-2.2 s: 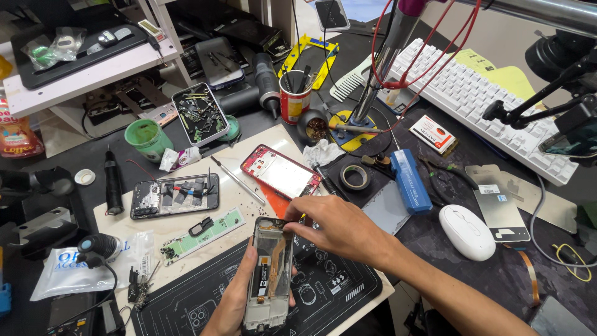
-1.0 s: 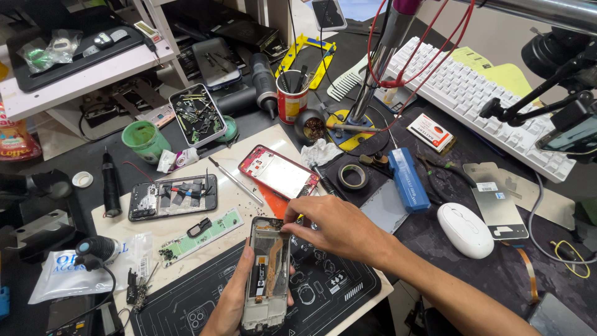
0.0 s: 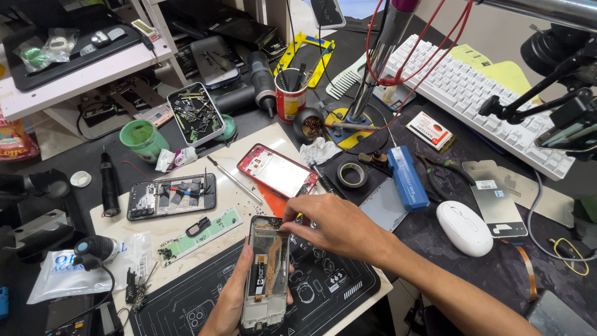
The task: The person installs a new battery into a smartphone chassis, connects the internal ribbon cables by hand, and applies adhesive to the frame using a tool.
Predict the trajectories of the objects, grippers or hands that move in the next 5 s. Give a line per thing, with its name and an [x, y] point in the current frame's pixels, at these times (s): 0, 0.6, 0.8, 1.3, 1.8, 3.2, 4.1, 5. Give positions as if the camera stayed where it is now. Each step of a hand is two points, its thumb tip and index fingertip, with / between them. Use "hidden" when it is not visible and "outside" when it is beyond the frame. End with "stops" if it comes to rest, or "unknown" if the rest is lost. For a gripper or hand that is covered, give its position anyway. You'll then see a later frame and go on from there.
black phone screen assembly: [266, 273] [265, 273] [265, 273] [258, 272] [258, 279] [177, 268] [188, 266] [199, 235]
small yellow-handled tool: [298, 217] hidden hidden hidden [287, 221] [278, 217] [261, 239] [292, 222]
left hand: [246, 248]/[281, 243] [246, 248]/[282, 247] [245, 247]/[280, 244] [232, 244]/[278, 245] [231, 244]/[277, 248] [127, 260]/[179, 231] [135, 257]/[200, 237] [153, 253]/[171, 217]
right hand: [283, 232]/[290, 222] [284, 233]/[284, 221] [285, 235]/[282, 219] [282, 243]/[265, 218] [258, 234]/[256, 222] [258, 220]/[259, 216] [238, 248]/[239, 243] [253, 242]/[234, 222]

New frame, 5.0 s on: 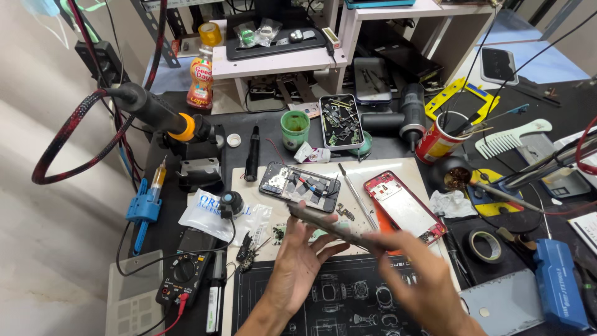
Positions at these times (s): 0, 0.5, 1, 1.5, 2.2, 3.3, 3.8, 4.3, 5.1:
black phone screen assembly: [334, 229] [323, 271] [349, 278] [374, 278] [375, 281] [445, 280] [458, 310] [454, 321] outside
small yellow-handled tool: [403, 253] [426, 251] stops
left hand: [300, 227]/[308, 201] [309, 229]/[337, 230] [335, 238]/[343, 232] [370, 289]/[376, 260] [372, 279]/[378, 254] [440, 266]/[450, 263] [456, 294]/[465, 289] [448, 301]/[455, 296] outside
right hand: [380, 259]/[371, 233] [350, 300]/[350, 250] [393, 281]/[395, 248] [386, 286]/[380, 260] [491, 231]/[563, 216] outside unknown

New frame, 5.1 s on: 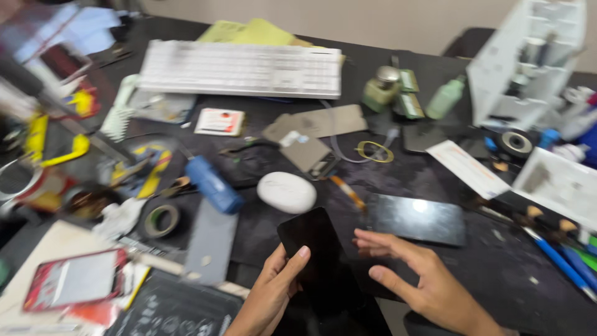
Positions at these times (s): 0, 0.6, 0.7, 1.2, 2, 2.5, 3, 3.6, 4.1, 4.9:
black phone screen assembly: [320, 261] [404, 246] [410, 247] [405, 262] [408, 264] [457, 260] [487, 275] [484, 265] [516, 266] [352, 262]
left hand: [305, 250]/[317, 240] [398, 233]/[408, 226] [404, 233]/[414, 230] [387, 247]/[398, 242] [390, 240]/[406, 232] [464, 228]/[475, 222] [494, 241]/[505, 236] [489, 237]/[498, 231] [513, 229]/[534, 231] [338, 239]/[360, 223]
right hand: [373, 272]/[360, 231] [422, 280]/[416, 265] [421, 283]/[419, 270] [425, 291]/[423, 282] [425, 289]/[428, 291] outside outside outside outside [437, 242]/[432, 236]

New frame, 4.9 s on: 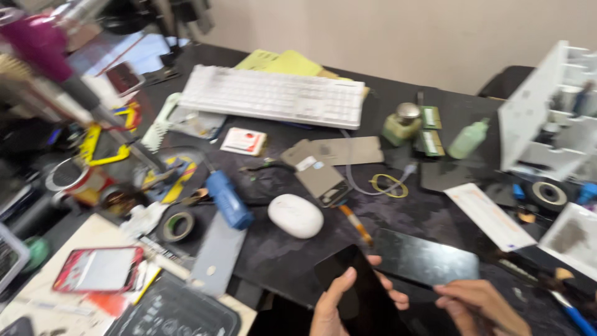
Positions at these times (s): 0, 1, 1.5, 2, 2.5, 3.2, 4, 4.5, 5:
black phone screen assembly: [359, 294] outside outside outside outside outside outside outside outside
thin dark flat pry card: hidden hidden hidden [201, 321] [148, 304] [149, 302] [157, 310] [115, 313] [110, 328]
left hand: [350, 268]/[374, 258] [176, 321]/[205, 292] outside/[174, 317] outside outside outside/[44, 334] outside outside outside
right hand: [447, 296]/[443, 289] [351, 281]/[348, 275] [302, 305]/[286, 301] [182, 334]/[167, 328] outside/[112, 335] outside/[118, 329] outside/[117, 330] outside outside

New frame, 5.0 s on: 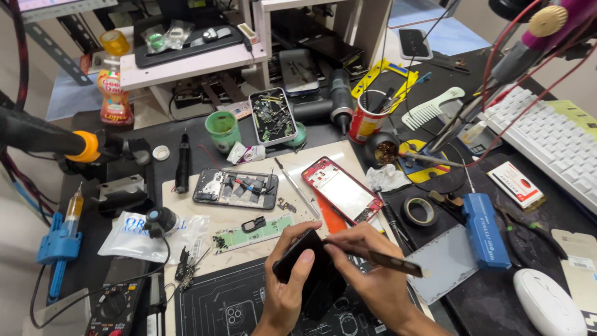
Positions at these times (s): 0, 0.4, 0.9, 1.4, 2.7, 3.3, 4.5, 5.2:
black phone screen assembly: [310, 273] [303, 270] [303, 266] [300, 261] [299, 257] [293, 262] [301, 263] [298, 266]
thin dark flat pry card: [378, 258] [378, 270] [376, 270] [373, 262] [369, 270] [367, 272] [373, 264] [374, 267]
left hand: [307, 253]/[317, 228] [313, 259]/[316, 237] [315, 255]/[316, 234] [310, 249]/[312, 228] [307, 252]/[303, 213] [291, 237]/[307, 224] [309, 255]/[318, 242] [306, 259]/[318, 244]
right hand: [330, 252]/[332, 240] [327, 258]/[331, 250] [329, 256]/[331, 249] [326, 254]/[326, 247] [329, 269]/[335, 266] [328, 269]/[331, 262] [331, 256]/[333, 250] [329, 257]/[332, 251]

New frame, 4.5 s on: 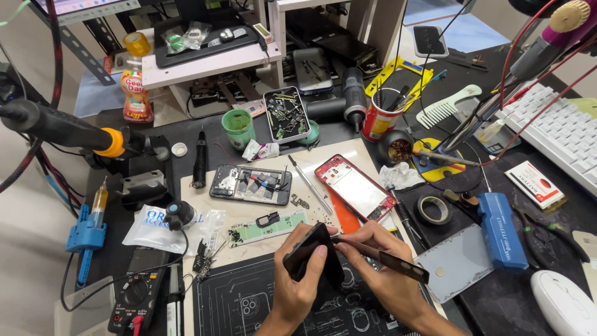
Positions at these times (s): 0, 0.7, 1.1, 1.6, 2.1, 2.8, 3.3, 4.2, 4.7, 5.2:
black phone screen assembly: [313, 256] [311, 259] [312, 260] [310, 257] [311, 258] [308, 260] [277, 245] [307, 259] stops
thin dark flat pry card: [385, 259] [386, 263] [386, 264] [383, 262] [384, 269] [384, 269] [376, 280] [384, 266] [377, 270] [379, 276]
left hand: [322, 248]/[330, 236] [319, 252]/[331, 238] [321, 252]/[330, 242] [320, 250]/[330, 242] [318, 243]/[327, 235] [308, 235]/[322, 228] [270, 218]/[285, 208] [306, 231]/[319, 225] [307, 235]/[320, 230] [302, 231]/[315, 227]
right hand: [343, 251]/[345, 245] [341, 252]/[344, 245] [340, 252]/[342, 247] [340, 254]/[344, 250] [343, 267]/[348, 265] [343, 266]/[346, 267] [339, 277]/[343, 275] [342, 265]/[343, 258] [340, 266]/[340, 260] [345, 276]/[350, 273]

